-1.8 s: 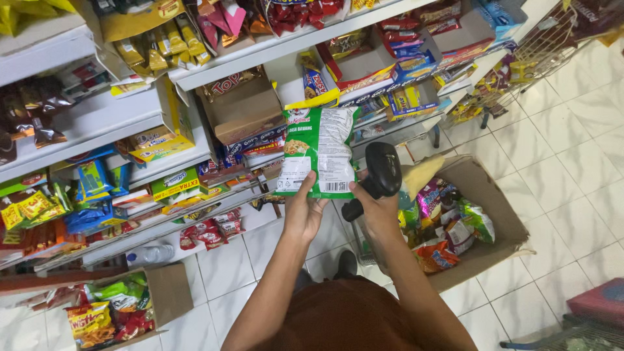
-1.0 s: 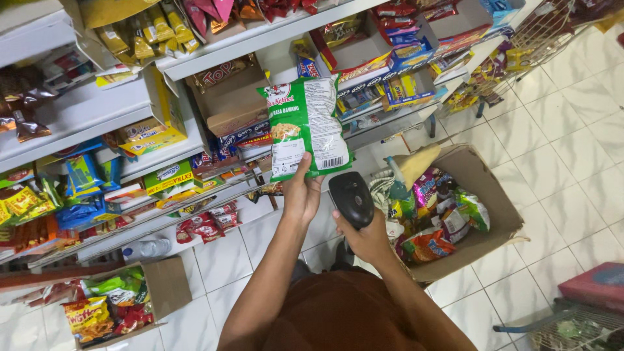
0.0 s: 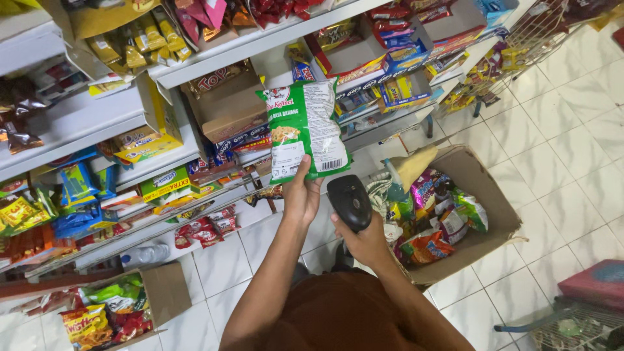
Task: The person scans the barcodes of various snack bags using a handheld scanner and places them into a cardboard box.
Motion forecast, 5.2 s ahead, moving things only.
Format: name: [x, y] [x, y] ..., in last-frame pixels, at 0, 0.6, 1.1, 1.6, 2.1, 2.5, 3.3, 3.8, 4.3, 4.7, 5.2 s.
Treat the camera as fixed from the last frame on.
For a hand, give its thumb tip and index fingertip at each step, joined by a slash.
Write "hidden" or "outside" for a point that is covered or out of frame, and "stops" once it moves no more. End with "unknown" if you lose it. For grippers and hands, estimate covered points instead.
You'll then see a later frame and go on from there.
black handheld barcode scanner: [349, 202] [436, 136] outside hidden outside outside outside outside outside [579, 139] [487, 253]
dark green Dua Kelinci peanut bag: [304, 131] [394, 77] outside hidden hidden hidden hidden hidden hidden hidden hidden
left hand: [307, 158]/[300, 145] [361, 142]/[375, 112] outside unknown
right hand: [334, 218]/[337, 214] [368, 154]/[409, 122] outside outside outside outside outside outside unknown

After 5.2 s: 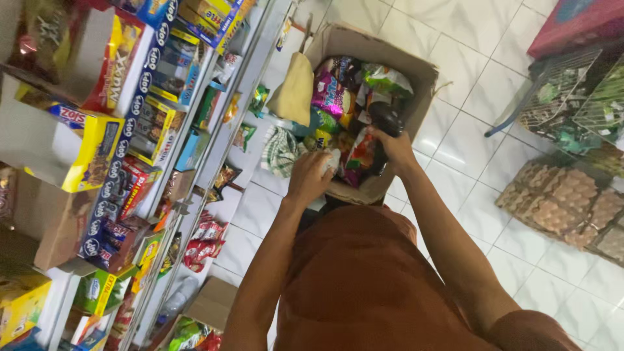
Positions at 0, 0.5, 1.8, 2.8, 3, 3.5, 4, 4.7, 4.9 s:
black handheld barcode scanner: [386, 119] [362, 127] [399, 106] [314, 127] [301, 135] [287, 219] [274, 246] [271, 241] [261, 225]
lime green TicTac snack bag: [387, 79] [387, 79] [364, 79] [264, 166] [243, 189] [173, 234] [173, 249] [153, 263] [141, 272]
left hand: [332, 168]/[328, 155] [341, 160]/[336, 152] [347, 95]/[344, 92] [276, 172]/[245, 149] [268, 199]/[226, 170] [210, 221]/[187, 201] [210, 228]/[189, 207] [200, 235]/[177, 217] [199, 243]/[180, 223]
right hand: [369, 131]/[371, 130] [353, 137]/[352, 139] [382, 114]/[383, 108] [302, 156]/[299, 128] [287, 163]/[285, 141] [288, 245]/[287, 229] [275, 271]/[278, 256] [273, 268]/[273, 252] [254, 252]/[254, 228]

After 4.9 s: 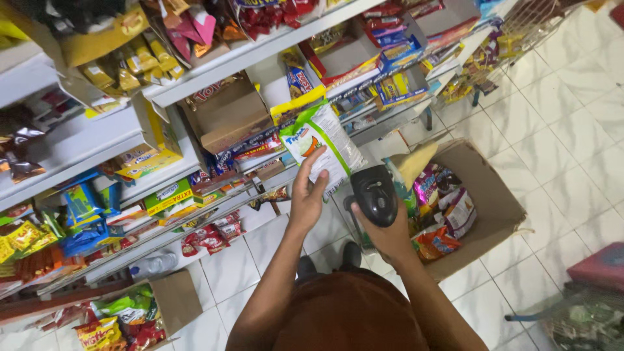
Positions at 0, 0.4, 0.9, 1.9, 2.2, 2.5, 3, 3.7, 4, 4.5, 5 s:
black handheld barcode scanner: [374, 195] [377, 136] outside outside outside outside outside outside outside [536, 155] [450, 218]
lime green TicTac snack bag: [323, 148] [320, 118] outside outside outside outside outside outside outside hidden hidden
left hand: [327, 173]/[323, 151] [306, 174]/[281, 135] [197, 26]/outside outside outside outside outside outside outside [444, 160]/[465, 138] [386, 225]/[387, 214]
right hand: [354, 209]/[365, 194] [340, 155]/[355, 124] outside outside outside outside outside outside outside [496, 158]/[502, 145] [437, 223]/[436, 224]

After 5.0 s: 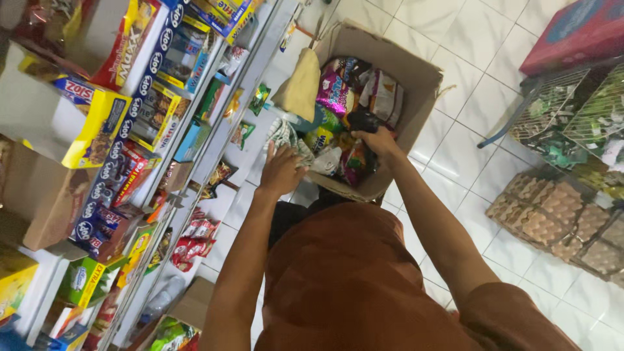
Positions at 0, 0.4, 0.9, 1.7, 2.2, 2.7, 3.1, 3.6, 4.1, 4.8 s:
black handheld barcode scanner: [365, 121] [336, 139] [357, 122] [359, 111] [345, 117] [342, 107] [320, 113] [239, 166] [209, 190] [187, 277]
white TicTac snack bag: [327, 161] [327, 161] [338, 151] [327, 152] [312, 144] [311, 154] [296, 162] [268, 185] [255, 195] [205, 212]
left hand: [309, 169]/[305, 156] [323, 165]/[315, 164] [327, 162]/[318, 139] [317, 164]/[319, 144] [277, 149]/[281, 129] [296, 162]/[279, 143] [263, 169]/[267, 167] [216, 217]/[208, 207] [193, 234]/[196, 228] [129, 283]/[131, 270]
right hand: [355, 135]/[357, 134] [336, 151]/[339, 148] [353, 139]/[353, 129] [356, 123]/[351, 116] [328, 147]/[328, 120] [318, 134]/[323, 114] [298, 144]/[300, 122] [240, 197]/[237, 178] [214, 217]/[213, 201] [202, 294]/[186, 278]

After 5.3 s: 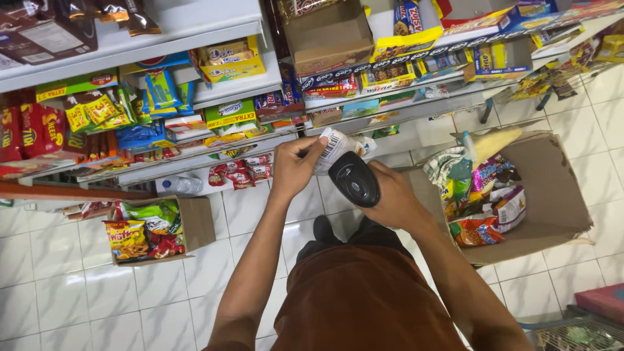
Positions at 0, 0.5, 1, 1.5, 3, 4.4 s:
black handheld barcode scanner: [354, 178] [353, 180] [355, 180] [358, 181] outside outside
white TicTac snack bag: [338, 150] [338, 150] [337, 150] [339, 153] outside hidden
left hand: [325, 139]/[325, 135] [325, 142]/[325, 138] [325, 142]/[325, 140] [327, 144]/[325, 138] [394, 78]/[415, 45] unknown
right hand: [355, 199]/[357, 180] [356, 201]/[359, 183] [354, 199]/[357, 181] [356, 199]/[360, 184] [506, 25]/outside outside

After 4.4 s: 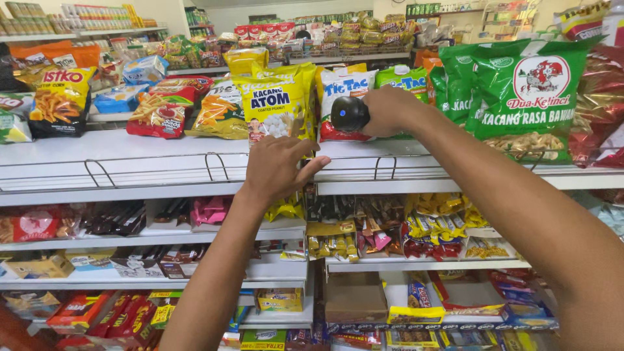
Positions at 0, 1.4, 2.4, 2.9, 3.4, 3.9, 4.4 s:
black handheld barcode scanner: [350, 114] [452, 150] outside outside outside outside outside
white TicTac snack bag: [345, 100] [352, 115] hidden hidden hidden hidden hidden
left hand: [329, 161]/[314, 153] [394, 198]/[397, 188] outside outside outside outside outside
right hand: [369, 137]/[374, 122] [441, 181]/[450, 160] outside outside outside outside outside

